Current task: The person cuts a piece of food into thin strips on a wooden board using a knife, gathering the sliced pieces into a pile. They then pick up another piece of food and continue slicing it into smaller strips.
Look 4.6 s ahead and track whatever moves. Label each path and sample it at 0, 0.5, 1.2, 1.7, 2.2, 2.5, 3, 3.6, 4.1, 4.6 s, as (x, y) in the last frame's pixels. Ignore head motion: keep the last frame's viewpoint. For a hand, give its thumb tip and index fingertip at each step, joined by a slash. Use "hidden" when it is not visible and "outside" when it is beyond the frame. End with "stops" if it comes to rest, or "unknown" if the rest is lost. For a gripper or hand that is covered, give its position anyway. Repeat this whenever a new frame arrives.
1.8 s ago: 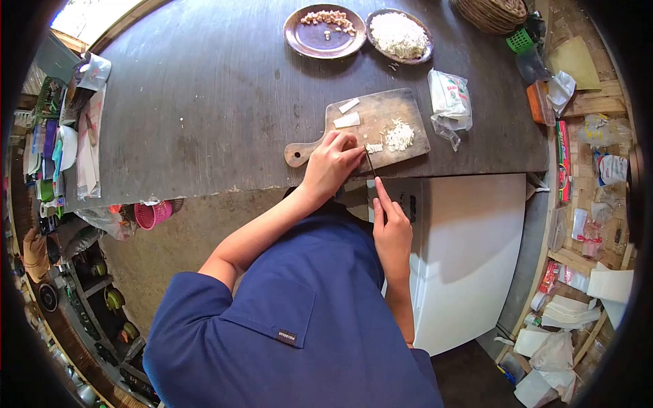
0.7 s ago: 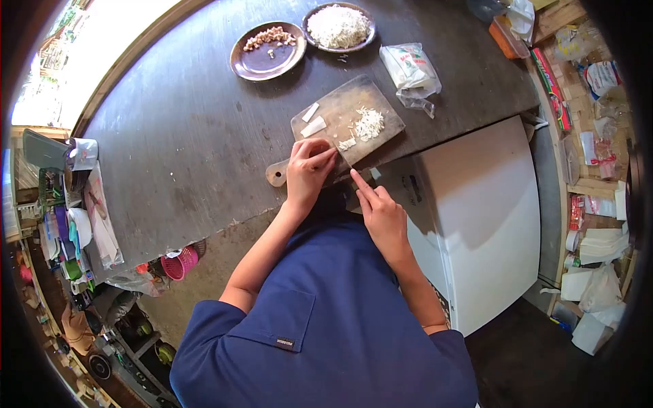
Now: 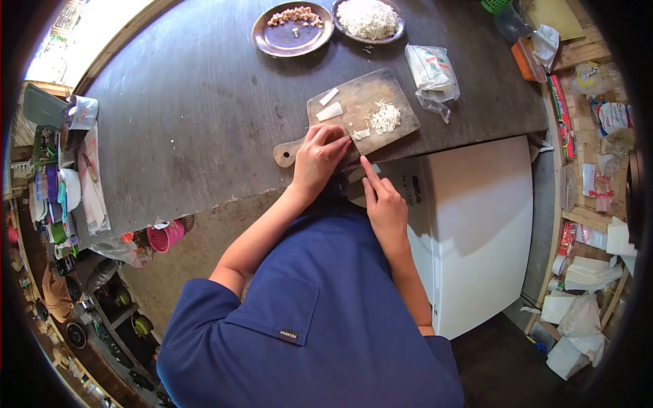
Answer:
small kitchen knife: (360, 154) (361, 158) (362, 159) (364, 161) (362, 160) (365, 150) (383, 143) (385, 144) (367, 159) (386, 149)
narrow pale food strip: (329, 97) (329, 97) (329, 97) (329, 97) (329, 97) (329, 97) (328, 97) (328, 90) (308, 96) (359, 140)
left hand: (347, 147)/(348, 138) (346, 148)/(347, 139) (345, 148)/(346, 140) (345, 147)/(346, 140) (345, 148)/(346, 140) (343, 144)/(343, 138) (324, 100)/(316, 88) (327, 93)/(325, 88) (305, 102)/(303, 91) (357, 145)/(358, 134)
right hand: (363, 181)/(362, 157) (366, 184)/(364, 159) (366, 184)/(365, 160) (371, 188)/(368, 164) (368, 185)/(364, 162) (368, 173)/(368, 150) (384, 167)/(384, 146) (389, 168)/(388, 147) (381, 182)/(377, 159) (390, 172)/(389, 151)

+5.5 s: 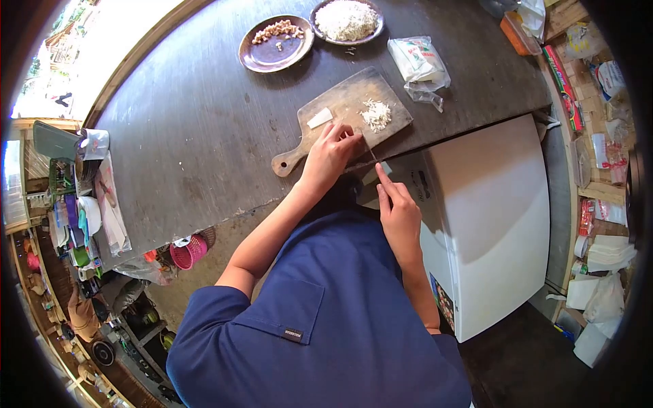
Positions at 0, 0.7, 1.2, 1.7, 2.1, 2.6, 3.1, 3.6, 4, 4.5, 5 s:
small kitchen knife: (375, 160) (371, 153) (367, 148) (367, 149) (364, 143) (363, 142) (365, 150) (362, 145) (364, 150) stops
right hand: (379, 187)/(377, 163) (375, 181)/(372, 156) (371, 175)/(369, 150) (370, 176)/(369, 151) (368, 171)/(367, 146) (367, 167)/(364, 143) (372, 176)/(369, 152) (369, 169)/(365, 145) (371, 176)/(368, 152) stops

